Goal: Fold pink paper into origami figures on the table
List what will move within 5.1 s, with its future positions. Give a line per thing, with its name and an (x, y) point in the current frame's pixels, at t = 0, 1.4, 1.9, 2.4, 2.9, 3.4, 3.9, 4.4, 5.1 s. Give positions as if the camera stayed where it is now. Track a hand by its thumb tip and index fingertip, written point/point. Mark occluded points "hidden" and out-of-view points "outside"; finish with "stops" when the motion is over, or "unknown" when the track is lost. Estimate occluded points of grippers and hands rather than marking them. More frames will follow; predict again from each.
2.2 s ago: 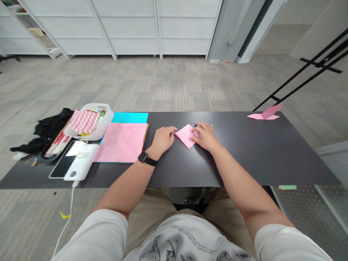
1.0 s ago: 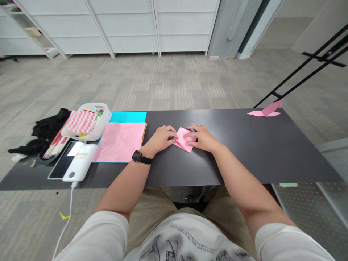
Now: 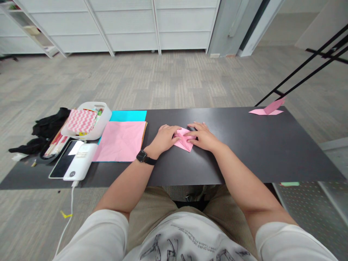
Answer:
partly folded pink origami paper: (184, 140) (184, 136) (184, 136) (183, 136) (182, 136) (183, 136) (183, 136) (186, 133) (186, 133)
left hand: (180, 137)/(182, 131) (180, 135)/(181, 136) (179, 137)/(182, 138) (175, 139)/(182, 137) (172, 137)/(177, 134) (176, 141)/(181, 139) (179, 147)/(184, 141) (183, 150)/(188, 147) (183, 144)/(186, 136)

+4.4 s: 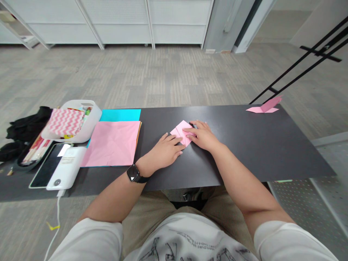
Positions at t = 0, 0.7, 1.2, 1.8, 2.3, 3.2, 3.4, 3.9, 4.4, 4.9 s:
partly folded pink origami paper: (183, 133) (183, 133) (184, 133) (183, 133) (182, 137) (185, 141) (185, 144) stops
left hand: (180, 152)/(186, 148) (180, 145)/(184, 137) (178, 140)/(181, 133) (183, 150)/(185, 148) (178, 141)/(181, 137) (179, 138)/(180, 136) (178, 138)/(178, 133) (179, 138)/(179, 133) (180, 136)/(179, 137) (182, 136)/(181, 137)
right hand: (188, 136)/(183, 130) (186, 138)/(183, 130) (186, 138)/(183, 130) (186, 138)/(183, 130) (185, 141)/(180, 134) (187, 134)/(188, 133) (187, 135)/(187, 134) (186, 135)/(187, 134) (186, 136)/(182, 130) (186, 136)/(186, 137)

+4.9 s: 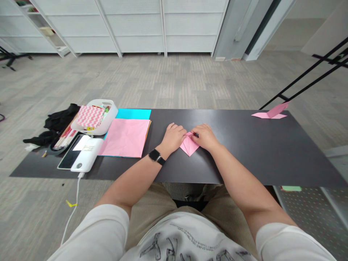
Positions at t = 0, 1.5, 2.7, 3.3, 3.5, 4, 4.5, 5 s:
left hand: (187, 135)/(186, 136) (184, 144)/(189, 143) (184, 136)/(182, 134) (185, 139)/(188, 136) (184, 139)/(188, 135) (184, 139)/(186, 132) (185, 141)/(185, 131) (185, 132)/(185, 135)
right hand: (191, 136)/(191, 137) (205, 133)/(198, 136) (195, 138)/(191, 135) (193, 133)/(192, 133) (193, 134)/(190, 128) (195, 136)/(191, 131) (193, 133)/(193, 129) (196, 128)/(196, 128)

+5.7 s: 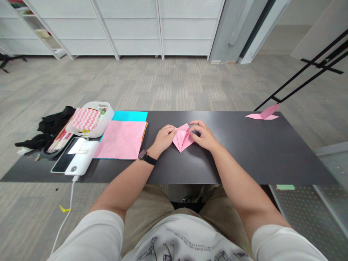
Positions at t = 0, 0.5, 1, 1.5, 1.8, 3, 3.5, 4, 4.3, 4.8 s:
left hand: (176, 129)/(178, 133) (179, 135)/(187, 133) (181, 137)/(182, 140) (180, 140)/(185, 138) (183, 142)/(187, 135) (181, 148)/(182, 140) (180, 145)/(181, 141) (183, 149)/(181, 142) (183, 149)/(182, 143) (185, 146)/(183, 147)
right hand: (192, 134)/(188, 134) (193, 135)/(190, 135) (195, 134)/(190, 135) (196, 135)/(192, 136) (190, 136)/(187, 131) (187, 147)/(188, 130) stops

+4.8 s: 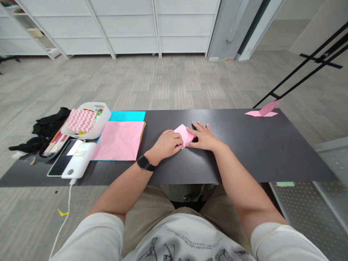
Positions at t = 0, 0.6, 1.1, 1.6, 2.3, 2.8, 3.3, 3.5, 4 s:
partly folded pink origami paper: (184, 135) (184, 138) (185, 142) (185, 141) (184, 141) (185, 146) (185, 143) (183, 138) (183, 133)
left hand: (184, 145)/(182, 147) (183, 139)/(182, 141) (182, 139)/(183, 135) (175, 139)/(178, 135) (177, 137)/(174, 140) (180, 136)/(177, 140) (171, 131)/(174, 127) (167, 129)/(170, 123) (167, 131)/(173, 128)
right hand: (186, 146)/(186, 129) (184, 145)/(184, 131) (189, 135)/(183, 132) (190, 135)/(183, 132) (188, 136)/(190, 139) (187, 137)/(188, 142) (189, 134)/(184, 130) (186, 143)/(184, 139) (193, 134)/(191, 135)

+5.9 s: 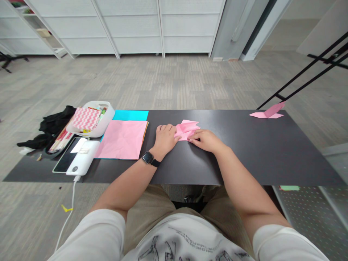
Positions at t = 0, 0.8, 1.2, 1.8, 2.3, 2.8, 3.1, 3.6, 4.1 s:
left hand: (180, 137)/(177, 134) (188, 146)/(188, 143) (189, 147)/(189, 143) (190, 148)/(191, 140) (193, 151)/(196, 139) (193, 153)/(193, 143) (195, 152)/(194, 140) (192, 154)/(188, 141) (183, 150)/(179, 141)

